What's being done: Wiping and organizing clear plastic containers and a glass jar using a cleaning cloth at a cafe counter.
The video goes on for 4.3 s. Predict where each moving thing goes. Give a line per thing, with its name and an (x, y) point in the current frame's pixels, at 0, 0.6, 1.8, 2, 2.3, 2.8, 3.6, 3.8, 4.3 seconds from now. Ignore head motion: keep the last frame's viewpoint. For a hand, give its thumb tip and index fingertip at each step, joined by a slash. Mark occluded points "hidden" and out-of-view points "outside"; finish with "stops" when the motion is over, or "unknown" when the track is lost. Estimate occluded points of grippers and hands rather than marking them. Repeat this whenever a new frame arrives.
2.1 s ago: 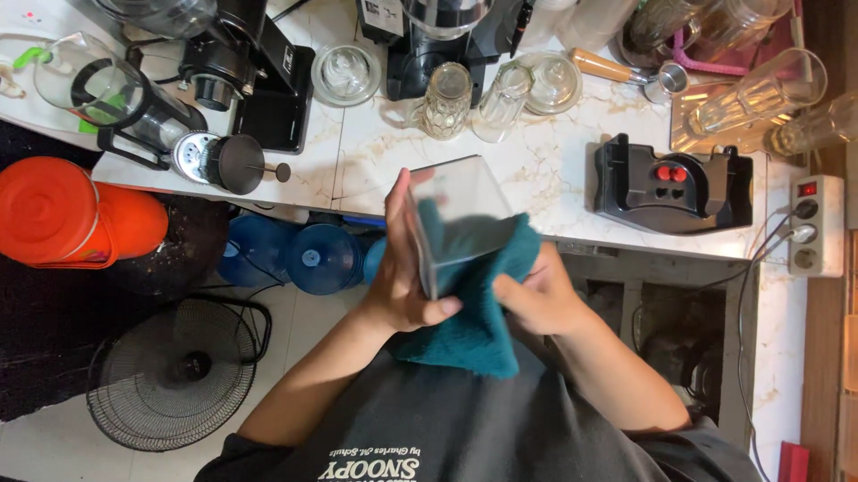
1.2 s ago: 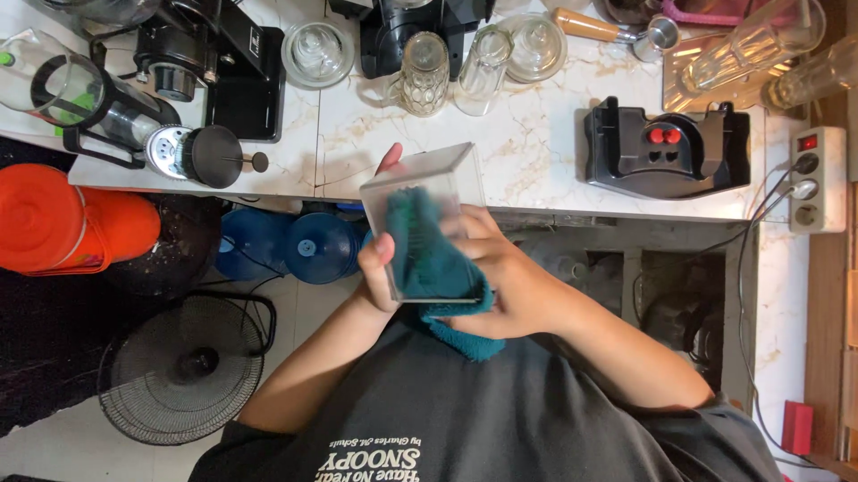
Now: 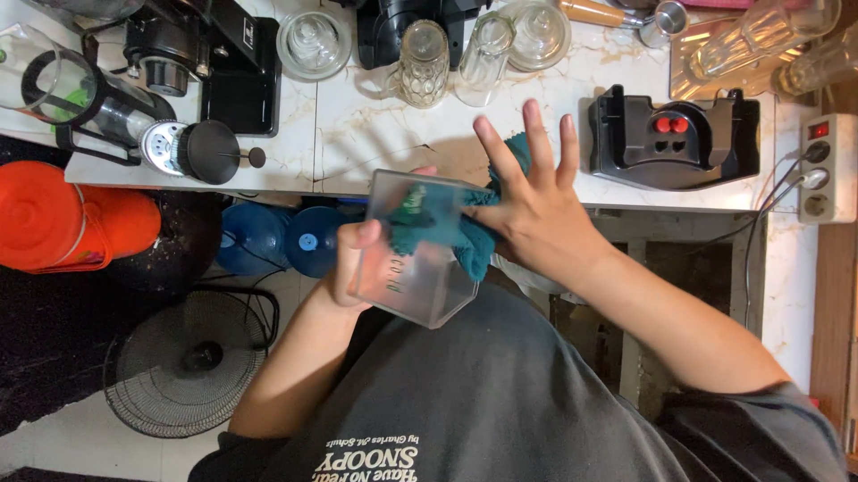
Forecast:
clear rectangular plastic container: (418, 246) (411, 230) (406, 226) (448, 274) (451, 284) (438, 292) (437, 315) (429, 327) (451, 353)
teal cleaning cloth: (453, 221) (427, 224) (593, 176) (506, 179) (481, 203) (472, 203) (467, 225) (470, 261) (495, 276)
left hand: (372, 217)/(433, 177) (365, 222)/(404, 149) (339, 206)/(431, 173) (397, 242)/(466, 216) (427, 254)/(475, 230) (408, 280)/(459, 233) (402, 346)/(429, 251) (399, 359)/(430, 289) (384, 406)/(449, 304)
right hand: (479, 217)/(452, 212) (475, 280)/(431, 233) (614, 225)/(608, 202) (518, 250)/(518, 222) (494, 259)/(499, 233) (493, 270)/(493, 245) (467, 271)/(464, 260) (449, 298)/(443, 284) (460, 315)/(464, 287)

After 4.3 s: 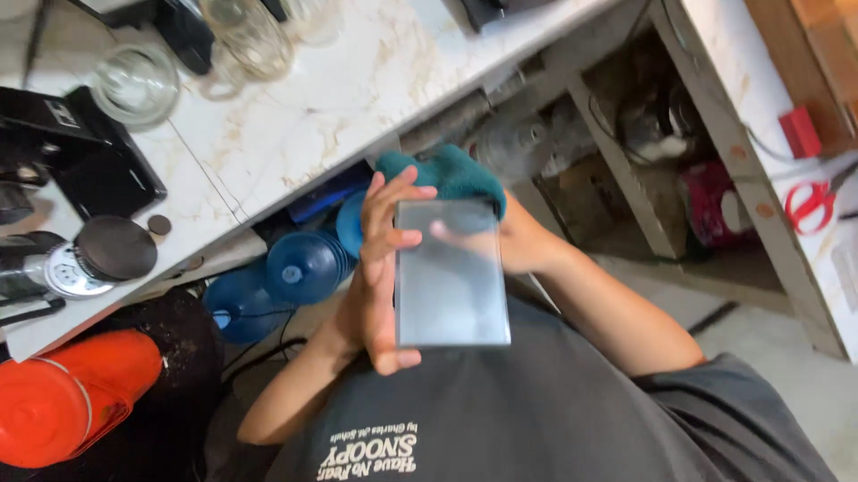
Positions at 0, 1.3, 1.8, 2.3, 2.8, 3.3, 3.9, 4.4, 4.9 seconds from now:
clear rectangular plastic container: (450, 272) (449, 218) (480, 214) (435, 215) (449, 227) (474, 210) (446, 231) (458, 234) (434, 234)
teal cleaning cloth: (449, 178) (521, 164) (589, 180) (560, 161) (529, 180) (569, 146) (545, 184) (532, 168) (551, 183)
left hand: (416, 356)/(412, 226) (457, 275)/(392, 216) (492, 261)/(428, 177) (458, 233)/(427, 173) (452, 280)/(399, 185) (480, 247)/(438, 162) (447, 266)/(389, 189) (462, 295)/(412, 179) (467, 261)/(398, 185)
right hand: (440, 235)/(429, 208) (494, 205)/(501, 168) (548, 205)/(556, 179) (512, 222)/(511, 191) (498, 204)/(498, 186) (527, 212)/(539, 183) (502, 240)/(511, 202) (512, 205)/(513, 168) (509, 232)/(521, 197)

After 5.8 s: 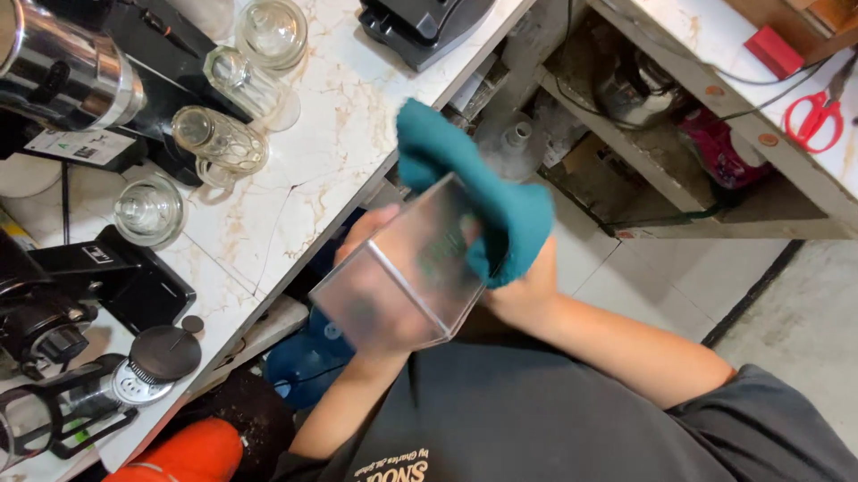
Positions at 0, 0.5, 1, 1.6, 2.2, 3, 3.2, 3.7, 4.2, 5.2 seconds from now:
clear rectangular plastic container: (399, 266) (396, 276) (403, 271) (413, 212) (406, 234) (400, 241) (405, 253) (438, 223) (467, 162) (471, 210)
teal cleaning cloth: (483, 191) (499, 208) (493, 175) (489, 148) (472, 177) (472, 163) (469, 183) (500, 106) (499, 67) (492, 92)
left hand: (440, 276)/(409, 227) (425, 290)/(350, 237) (424, 276)/(361, 233) (430, 258)/(345, 201) (399, 274)/(330, 241) (428, 278)/(356, 222) (413, 292)/(336, 244) (455, 257)/(372, 217) (512, 207)/(398, 189) (497, 242)/(457, 221)
right hand: (465, 231)/(465, 200) (464, 248)/(462, 202) (461, 235)/(458, 202) (488, 205)/(472, 185) (448, 219)/(438, 186) (470, 225)/(454, 198) (445, 232)/(438, 202) (479, 182)/(468, 136) (527, 132)/(512, 120) (516, 174)/(493, 130)

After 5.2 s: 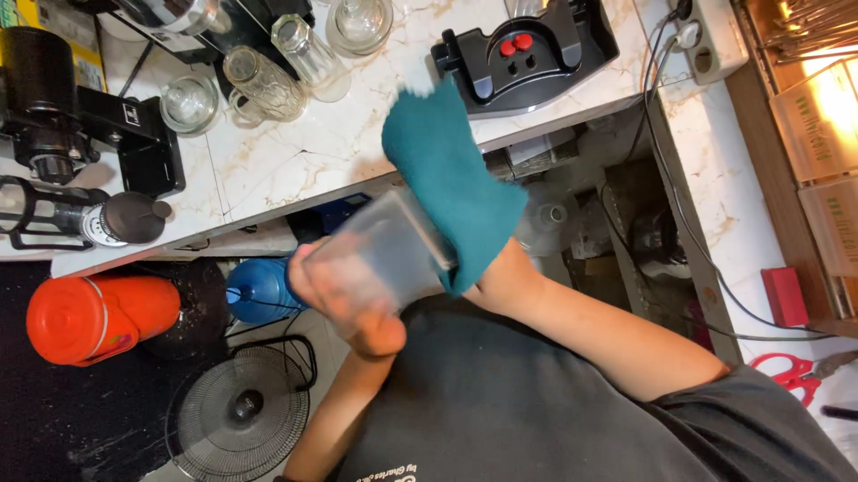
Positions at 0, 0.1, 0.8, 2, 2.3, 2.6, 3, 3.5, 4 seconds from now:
clear rectangular plastic container: (381, 261) (377, 262) (398, 265) (383, 223) (402, 239) (398, 260) (394, 280) (414, 271) (350, 262)
teal cleaning cloth: (453, 181) (453, 192) (467, 204) (455, 212) (460, 198) (436, 211) (446, 226) (444, 201) (389, 218)
left hand: (387, 300)/(360, 263) (383, 302)/(348, 263) (423, 302)/(359, 252) (324, 263)/(384, 192) (339, 266)/(409, 226) (342, 275)/(400, 243) (352, 291)/(393, 241) (357, 290)/(419, 259) (311, 252)/(366, 213)
right hand: (439, 256)/(428, 212) (439, 253)/(429, 200) (447, 248)/(436, 216) (475, 286)/(452, 229) (438, 242)/(442, 175) (426, 275)/(398, 220) (412, 290)/(379, 238) (410, 260)/(395, 191) (355, 273)/(338, 202)

